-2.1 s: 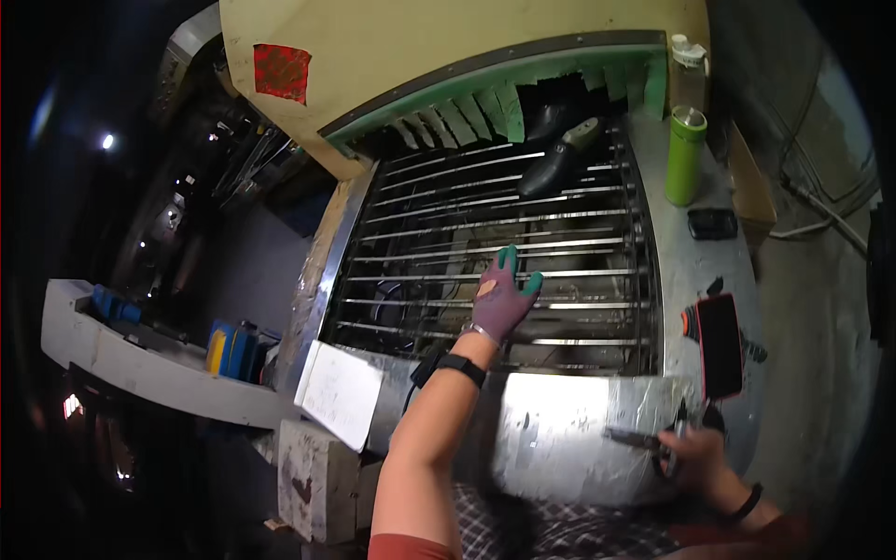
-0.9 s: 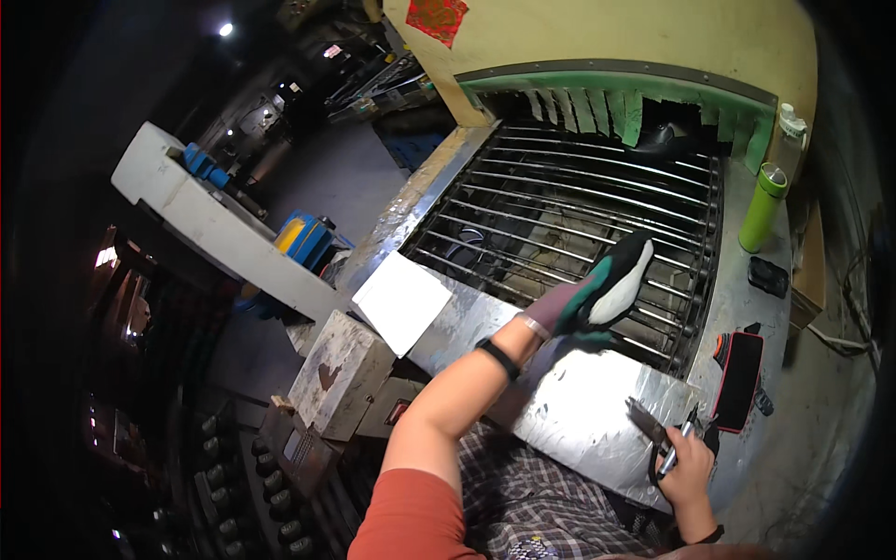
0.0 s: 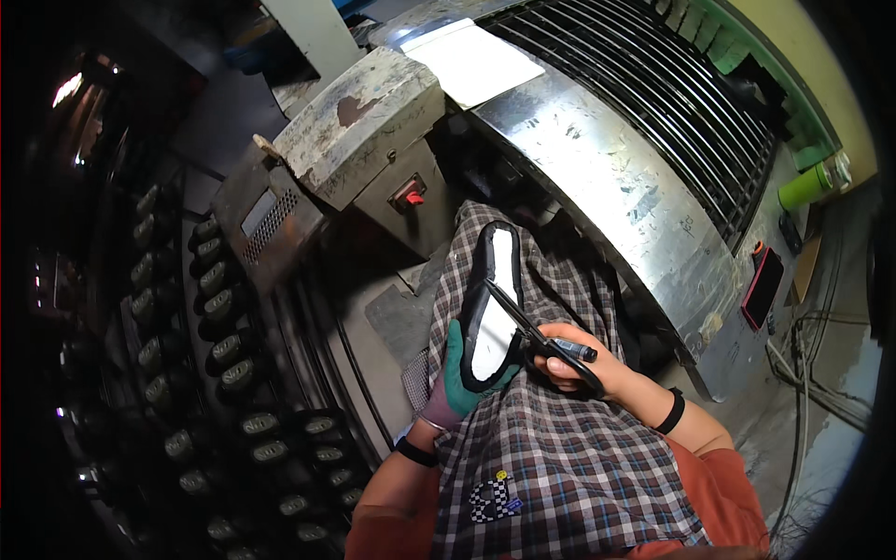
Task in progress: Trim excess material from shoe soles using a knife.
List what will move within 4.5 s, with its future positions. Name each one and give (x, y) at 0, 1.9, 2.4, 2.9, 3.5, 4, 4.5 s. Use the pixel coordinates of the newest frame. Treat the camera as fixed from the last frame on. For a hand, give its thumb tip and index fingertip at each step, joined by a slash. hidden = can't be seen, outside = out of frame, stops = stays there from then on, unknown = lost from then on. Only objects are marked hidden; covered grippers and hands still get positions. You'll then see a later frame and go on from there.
black shoe with white sole on green last: (493, 305) (472, 306) (463, 307) (501, 301) (438, 333) (323, 378) (299, 387)
black-handled scissors and marker pen: (546, 340) (534, 330) (534, 341) (604, 259) (521, 309) (612, 298) (597, 293)
left hand: (475, 345)/(500, 323) (500, 365)/(454, 313) (496, 367)/(437, 313) (467, 368)/(473, 336) (445, 344)/(451, 321) (307, 375)/(310, 394) (320, 361)/(315, 361)
right hand: (548, 363)/(532, 334) (556, 350)/(534, 319) (577, 358)/(533, 332) (597, 269)/(596, 244) (516, 336)/(515, 293) (596, 309)/(598, 278) (591, 319)/(597, 282)

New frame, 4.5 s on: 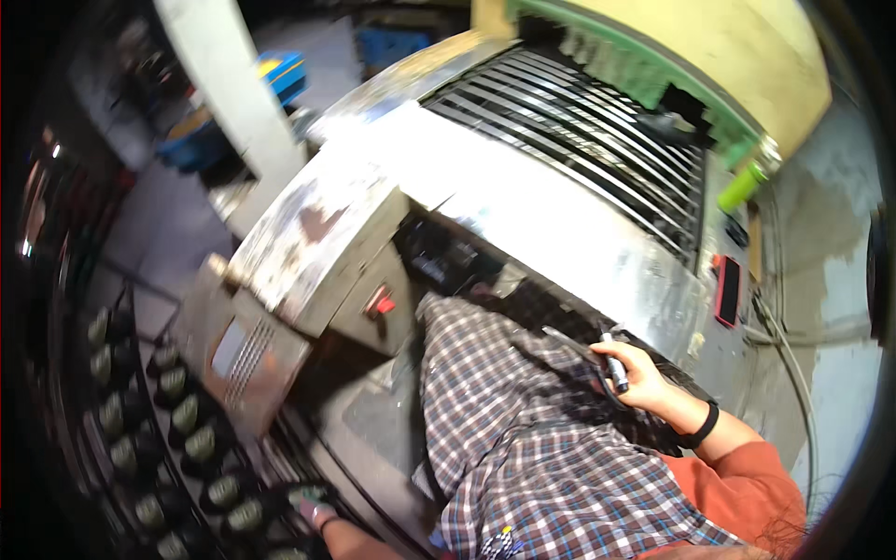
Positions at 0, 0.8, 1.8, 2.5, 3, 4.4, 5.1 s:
black shoe with white sole on green last: (668, 126) (668, 126) (670, 129) (624, 219) (484, 397) (489, 399) (489, 404)
black-handled scissors and marker pen: (595, 358) (682, 335) hidden (690, 330) (592, 394) (557, 421) (566, 386)
left hand: (316, 469)/(311, 470) (583, 200)/(569, 168) (647, 144)/(645, 137) (593, 260)/(591, 264) (480, 460)/(486, 441) (511, 466)/(498, 446) (508, 474)/(500, 451)
right hand: (595, 383)/(594, 349) (680, 353)/(690, 328) (671, 376)/(671, 379) (686, 344)/(696, 320) (594, 419)/(583, 385) (581, 427)/(550, 413) (562, 404)/(550, 375)

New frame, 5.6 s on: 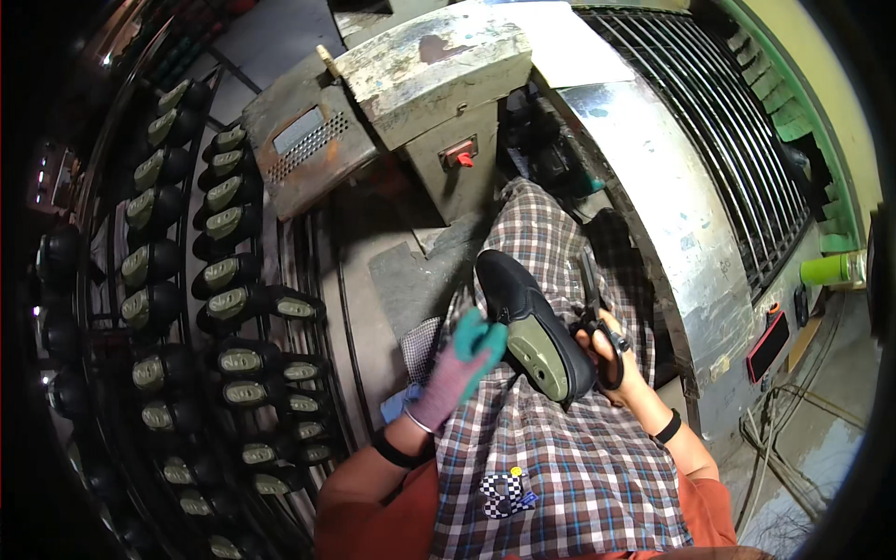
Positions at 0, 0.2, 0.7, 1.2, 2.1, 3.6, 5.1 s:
black shoe with white sole on green last: (532, 326) (517, 317) (359, 336) (313, 351) (296, 338) hidden hidden
black-handled scissors and marker pen: (599, 319) (564, 311) (585, 302) (594, 307) (620, 322) (720, 377) (719, 379)
left hand: (491, 343)/(479, 307) (498, 339)/(497, 314) (329, 332)/(328, 328) (306, 329)/(298, 335) (327, 298)/(322, 294) (684, 207)/(688, 176) (687, 205)/(688, 177)
right hand: (597, 334)/(590, 308) (563, 337)/(558, 301) (578, 317)/(576, 289) (587, 323)/(598, 296) (599, 333)/(619, 298) (713, 392)/(732, 373) (711, 392)/(729, 378)

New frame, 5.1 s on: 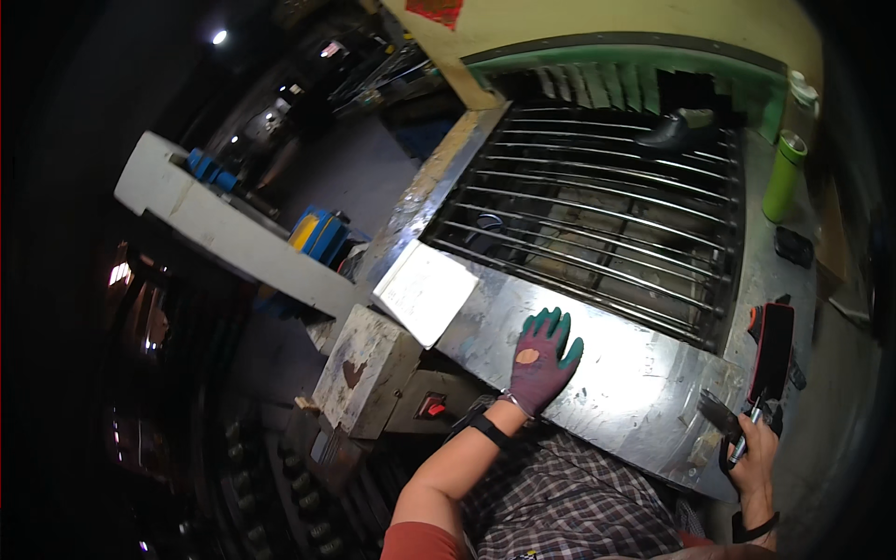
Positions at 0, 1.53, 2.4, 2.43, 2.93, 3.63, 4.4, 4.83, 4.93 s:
black shoe with white sole on green last: (678, 132) (644, 211) (497, 492) (497, 492) (509, 484) (505, 483) stops
black-handled scissors and marker pen: (734, 427) (736, 435) (563, 490) (554, 491) (518, 512) (545, 502) (538, 509) stops
left hand: (578, 344)/(565, 317) (652, 218)/(649, 242) (501, 528)/(517, 512) (501, 529)/(520, 512) (508, 539)/(520, 518) (508, 537)/(519, 516) (501, 541)/(516, 516) stops
right hand: (732, 444)/(743, 418) (730, 452)/(742, 424) (563, 509)/(560, 480) (550, 513)/(548, 484) (520, 529)/(515, 512) (583, 507)/(540, 498) (567, 512)/(529, 503) (578, 518)/(535, 512) (579, 520)/(536, 513)

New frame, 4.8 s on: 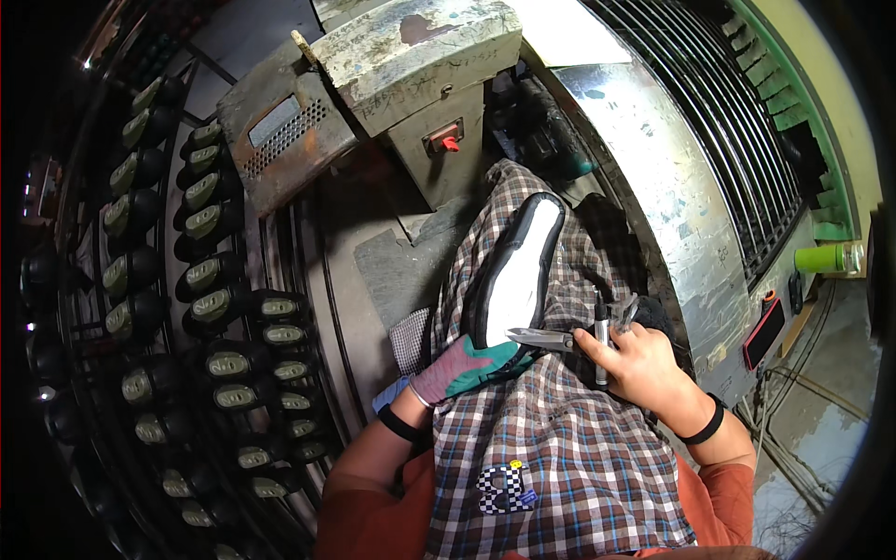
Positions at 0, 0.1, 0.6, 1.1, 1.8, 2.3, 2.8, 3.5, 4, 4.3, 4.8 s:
black shoe with white sole on green last: (518, 277) (517, 277) (512, 279) (512, 279) (535, 281) (523, 306) (364, 275) (286, 277) hidden hidden hidden
black-handled scissors and marker pen: (577, 340) (576, 340) (578, 323) (571, 329) (649, 282) (583, 299) (583, 283) (652, 297) (656, 281) (687, 300) (709, 350)
left hand: (495, 361)/(507, 326) (497, 363)/(508, 328) (493, 359)/(509, 336) (495, 360)/(508, 330) (500, 380)/(509, 332) (504, 341)/(495, 307) (382, 277)/(383, 261) (285, 267)/(279, 284) (343, 241)/(331, 236) (407, 203)/(408, 189) (657, 133)/(656, 114)
right hand: (613, 365)/(581, 334) (614, 367)/(581, 336) (587, 348)/(582, 309) (590, 349)/(577, 312) (634, 304)/(639, 265) (577, 316)/(574, 288) (568, 306)/(575, 272) (636, 315)/(652, 284) (648, 311)/(662, 275) (676, 324)/(695, 294) (694, 365)/(717, 348)

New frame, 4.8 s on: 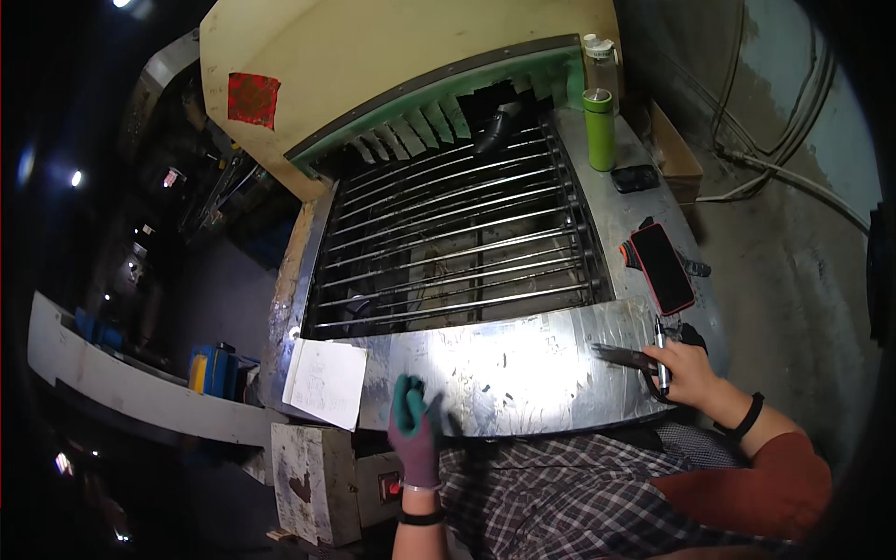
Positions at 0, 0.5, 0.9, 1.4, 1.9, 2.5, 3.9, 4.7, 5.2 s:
black shoe with white sole on green last: (498, 129) (498, 129) (498, 129) (510, 167) (497, 297) (461, 502) (500, 506) (493, 515) (495, 512)
black-handled scissors and marker pen: (645, 360) (646, 385) (648, 379) (652, 371) (654, 364) (591, 445) (542, 495) (540, 508) (539, 512)
left hand: (416, 397)/(405, 379) (488, 232)/(463, 214) (503, 154)/(467, 128) (510, 214)/(488, 193) (486, 335)/(502, 338) (488, 553)/(500, 524) (533, 550)/(530, 534) (525, 551)/(526, 532) (532, 555)/(534, 531)
right hand: (653, 380)/(647, 351) (659, 413)/(648, 385) (672, 406)/(659, 380) (674, 432)/(664, 408) (664, 377)/(659, 350) (594, 463)/(574, 437) (579, 480)/(530, 496) (576, 491)/(529, 509) (568, 503)/(530, 508)

